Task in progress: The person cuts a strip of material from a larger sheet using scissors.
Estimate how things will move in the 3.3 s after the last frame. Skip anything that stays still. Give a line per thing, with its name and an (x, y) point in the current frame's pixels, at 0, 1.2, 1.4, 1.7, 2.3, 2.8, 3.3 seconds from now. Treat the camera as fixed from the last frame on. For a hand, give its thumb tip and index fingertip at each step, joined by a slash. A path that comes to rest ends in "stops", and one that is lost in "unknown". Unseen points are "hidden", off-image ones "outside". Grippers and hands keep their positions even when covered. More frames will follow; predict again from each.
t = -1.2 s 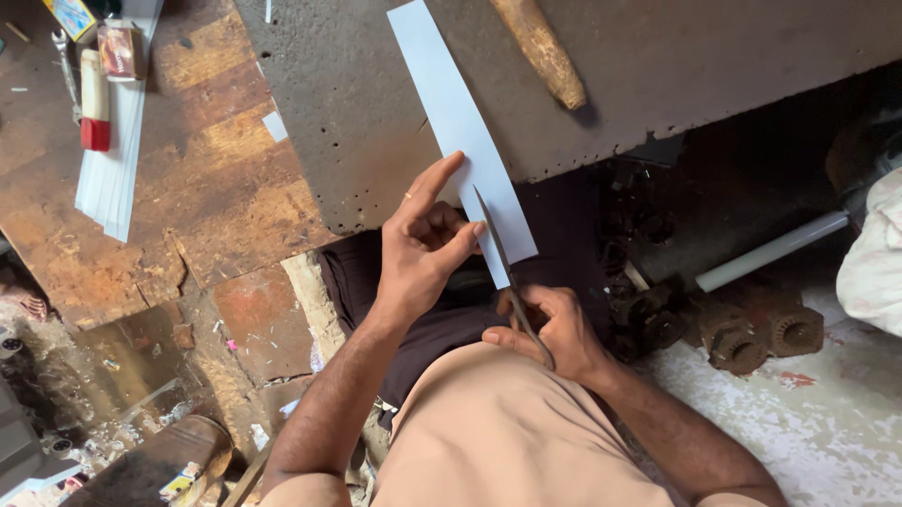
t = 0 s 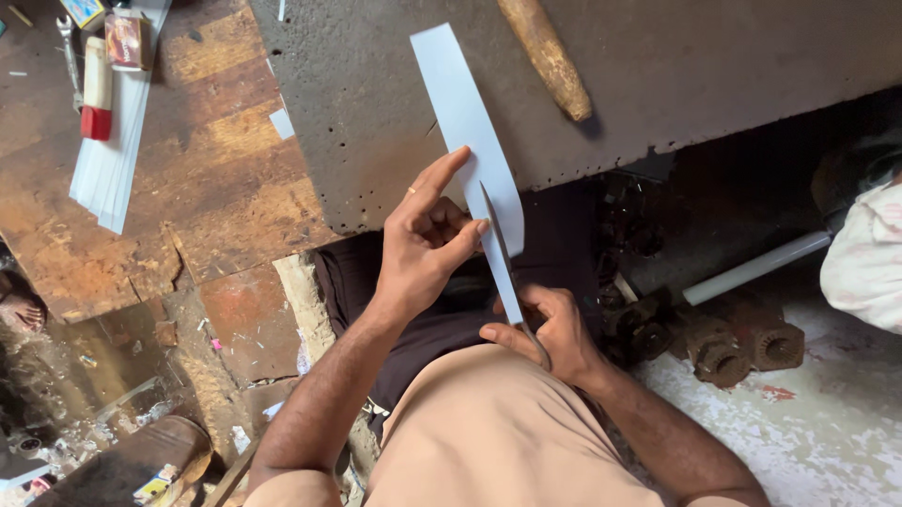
metal scissors: (513, 282) (512, 272) (512, 269) (513, 268) (520, 272) (521, 264) (524, 258)
long pale blue-white sheet: (474, 148) (484, 165) (487, 167) (490, 167) (496, 187) (501, 189) (505, 192)
left hand: (482, 226)/(463, 151) (480, 222)/(459, 139) (483, 226)/(464, 144) (488, 232)/(470, 149) (482, 213)/(465, 135) (490, 226)/(474, 143) (499, 247)/(479, 153)

